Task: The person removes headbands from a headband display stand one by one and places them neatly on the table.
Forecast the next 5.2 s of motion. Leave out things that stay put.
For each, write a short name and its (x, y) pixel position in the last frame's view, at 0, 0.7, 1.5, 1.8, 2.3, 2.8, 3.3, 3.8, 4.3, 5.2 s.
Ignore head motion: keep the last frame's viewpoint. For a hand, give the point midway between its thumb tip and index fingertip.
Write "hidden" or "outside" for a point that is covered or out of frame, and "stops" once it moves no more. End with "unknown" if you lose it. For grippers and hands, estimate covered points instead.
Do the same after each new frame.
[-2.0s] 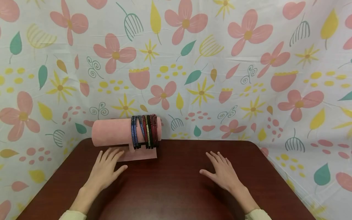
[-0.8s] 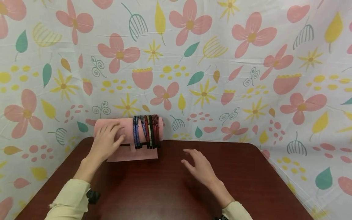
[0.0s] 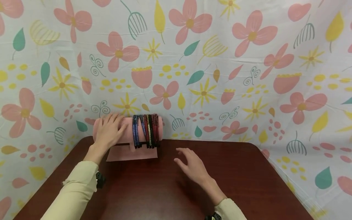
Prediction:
dark red beaded headband: (157, 130) (157, 130) (157, 130) (157, 130) (157, 132) (165, 131) (170, 133) (174, 139) (175, 148) (173, 157)
right hand: (181, 155) (172, 150) (164, 145) (162, 144) (164, 143) (168, 144) (173, 146) (176, 150) (174, 158) (169, 167)

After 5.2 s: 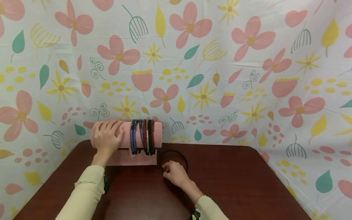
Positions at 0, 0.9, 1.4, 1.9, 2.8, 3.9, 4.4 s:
red-orange beaded headband: (152, 136) (152, 136) (152, 136) (152, 136) (153, 136) (161, 134) (171, 135)
right hand: (169, 171) (169, 169) (168, 160) (163, 153) (158, 149) (166, 148) (174, 149)

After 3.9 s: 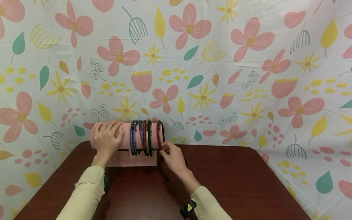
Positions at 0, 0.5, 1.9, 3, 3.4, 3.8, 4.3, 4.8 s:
red-orange beaded headband: (161, 134) (170, 136) (190, 148) (201, 160) (201, 162) (201, 164) stops
right hand: (166, 149) (174, 150) (194, 160) (201, 172) (201, 173) (201, 174) (198, 169) (188, 165)

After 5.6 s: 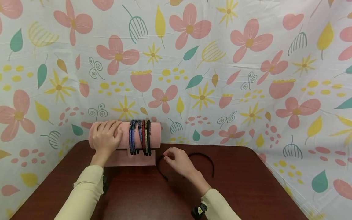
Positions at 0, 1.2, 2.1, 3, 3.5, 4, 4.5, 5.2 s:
black beaded headband: (149, 136) (149, 136) (152, 135) (160, 135) (172, 136) (183, 138) (194, 141) (208, 148)
right hand: (170, 157) (155, 150) (160, 148) (167, 148) (176, 149) (187, 150) (198, 154) (211, 160)

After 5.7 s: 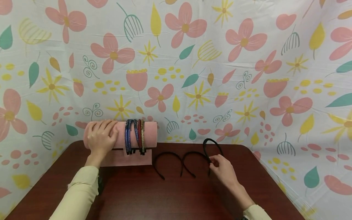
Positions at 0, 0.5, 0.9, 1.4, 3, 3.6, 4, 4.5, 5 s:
black beaded headband: (213, 150) (219, 157) (223, 160) (224, 163) stops
right hand: (215, 162) (221, 166) (223, 169) (223, 170) (203, 162) (190, 158) (180, 157) (167, 153) (159, 151)

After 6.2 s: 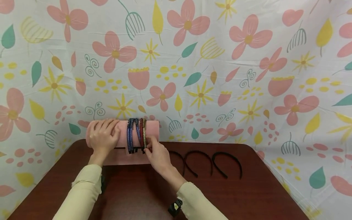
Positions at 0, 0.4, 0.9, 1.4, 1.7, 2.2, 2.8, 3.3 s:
gold beaded headband: (144, 134) (147, 134) (152, 133) (164, 133) (173, 134) (189, 136) (204, 141) (218, 145)
right hand: (151, 143) (155, 143) (160, 142) (171, 142) (178, 144) (192, 145) (206, 150) (218, 154)

